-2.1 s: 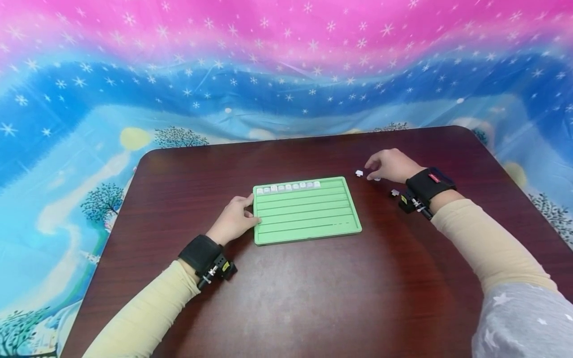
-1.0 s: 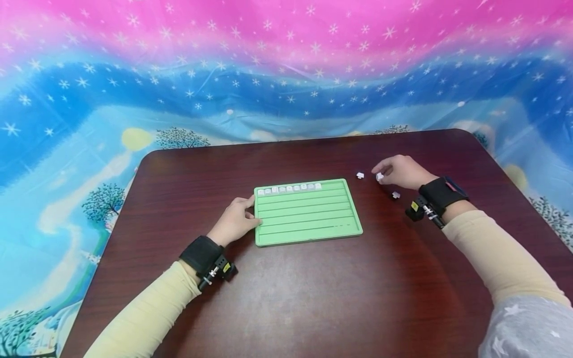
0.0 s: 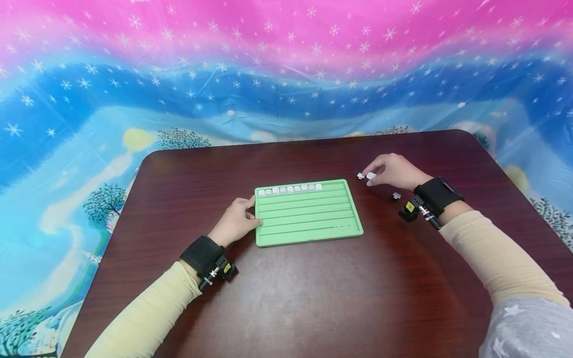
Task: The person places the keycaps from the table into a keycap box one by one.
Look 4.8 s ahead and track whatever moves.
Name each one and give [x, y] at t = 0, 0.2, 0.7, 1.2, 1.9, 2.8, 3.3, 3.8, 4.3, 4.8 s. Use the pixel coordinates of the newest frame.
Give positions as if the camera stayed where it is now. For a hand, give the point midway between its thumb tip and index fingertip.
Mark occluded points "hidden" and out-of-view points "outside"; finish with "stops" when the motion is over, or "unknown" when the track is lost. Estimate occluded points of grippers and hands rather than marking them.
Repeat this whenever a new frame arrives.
white keycap: [371, 176] [365, 176] [350, 176] [335, 181] [327, 185] stops
right hand: [370, 180] [364, 181] [351, 180] [337, 184] [330, 188] [328, 189] [340, 180] [381, 185] [396, 194] [394, 194]

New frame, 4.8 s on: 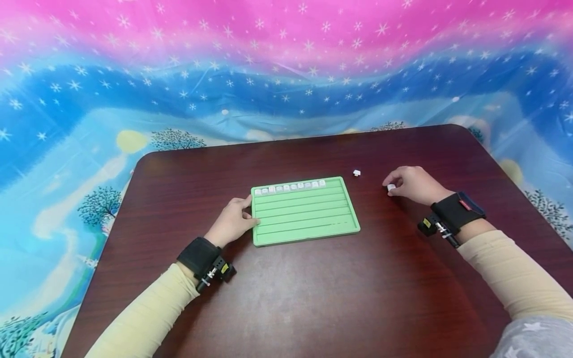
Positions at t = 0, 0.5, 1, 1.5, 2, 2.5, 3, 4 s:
white keycap: [391, 187] [382, 183] [366, 180] [352, 172] [334, 179] [328, 182] stops
right hand: [390, 190] [381, 186] [366, 182] [353, 173] [335, 181] [331, 185] [330, 186] [356, 168]

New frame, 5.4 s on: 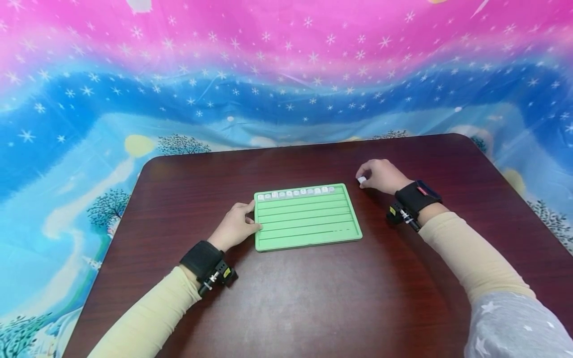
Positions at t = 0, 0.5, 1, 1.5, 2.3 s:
white keycap: [362, 180] [361, 181] [351, 183] [340, 188] [338, 189]
right hand: [363, 183] [362, 183] [353, 185] [342, 191] [341, 192]

